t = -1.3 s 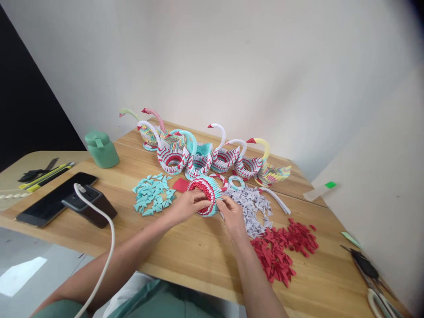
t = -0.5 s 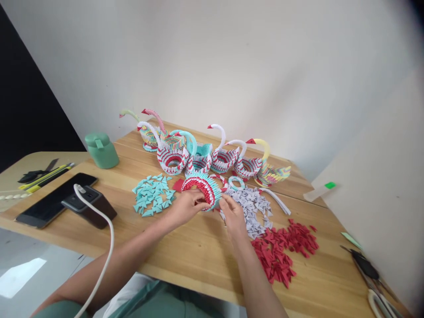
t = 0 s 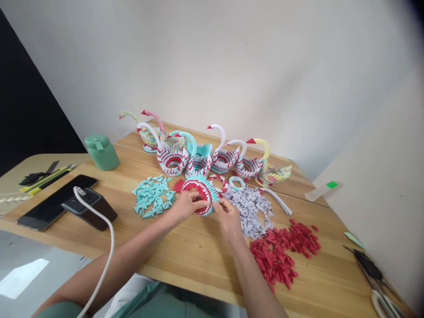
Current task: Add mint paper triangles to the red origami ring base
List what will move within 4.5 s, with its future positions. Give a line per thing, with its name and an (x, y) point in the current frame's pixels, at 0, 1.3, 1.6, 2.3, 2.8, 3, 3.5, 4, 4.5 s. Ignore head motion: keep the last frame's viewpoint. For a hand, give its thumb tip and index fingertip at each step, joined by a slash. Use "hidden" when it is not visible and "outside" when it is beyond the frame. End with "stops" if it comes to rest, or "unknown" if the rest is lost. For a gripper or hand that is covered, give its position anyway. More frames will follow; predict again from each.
right hand: (213, 201)/(213, 207) (217, 200)/(214, 202) (217, 200)/(215, 206) (218, 199)/(215, 203) (213, 202)/(211, 199) (213, 203)/(210, 199) (213, 204)/(210, 203) (212, 204)/(209, 202) (215, 201)/(217, 191)

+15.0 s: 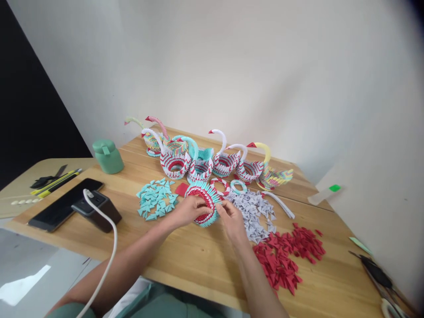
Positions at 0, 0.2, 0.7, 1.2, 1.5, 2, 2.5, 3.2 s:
left hand: (213, 210)/(202, 213) (212, 202)/(199, 209) (212, 206)/(203, 212) (213, 203)/(199, 210) (214, 206)/(200, 213) (214, 208)/(202, 213) (214, 210)/(203, 215) (214, 203)/(199, 210)

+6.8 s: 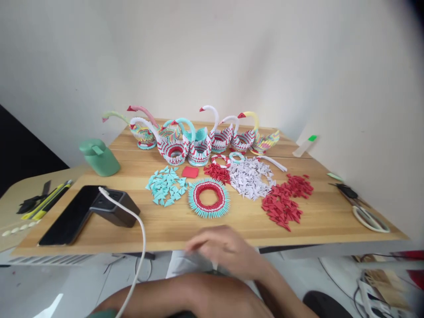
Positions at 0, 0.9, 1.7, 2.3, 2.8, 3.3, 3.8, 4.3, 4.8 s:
left hand: (249, 308)/(250, 287) (200, 214)/(194, 183) (218, 214)/(219, 208) (219, 212)/(218, 211) (213, 213)/(214, 209) (213, 209)/(213, 210) (215, 219)/(217, 212) (218, 215)/(217, 214) (212, 215)/(215, 210)
right hand: (232, 228)/(231, 219) (222, 214)/(227, 181) (225, 210)/(219, 206) (224, 209)/(218, 208) (220, 212)/(216, 210) (220, 212)/(215, 209) (225, 209)/(218, 206) stops

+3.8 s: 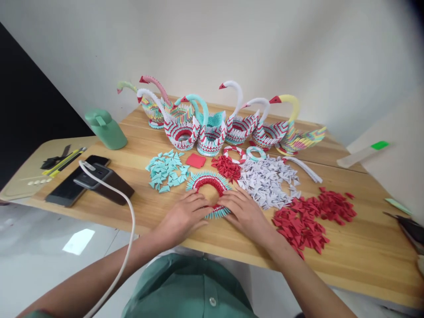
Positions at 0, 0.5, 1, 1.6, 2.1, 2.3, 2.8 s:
left hand: (208, 219)/(212, 212) (212, 215)/(213, 214) (205, 214)/(211, 209) (206, 207)/(210, 209) (213, 217)/(214, 211) (212, 215)/(212, 213) (200, 210)/(206, 206)

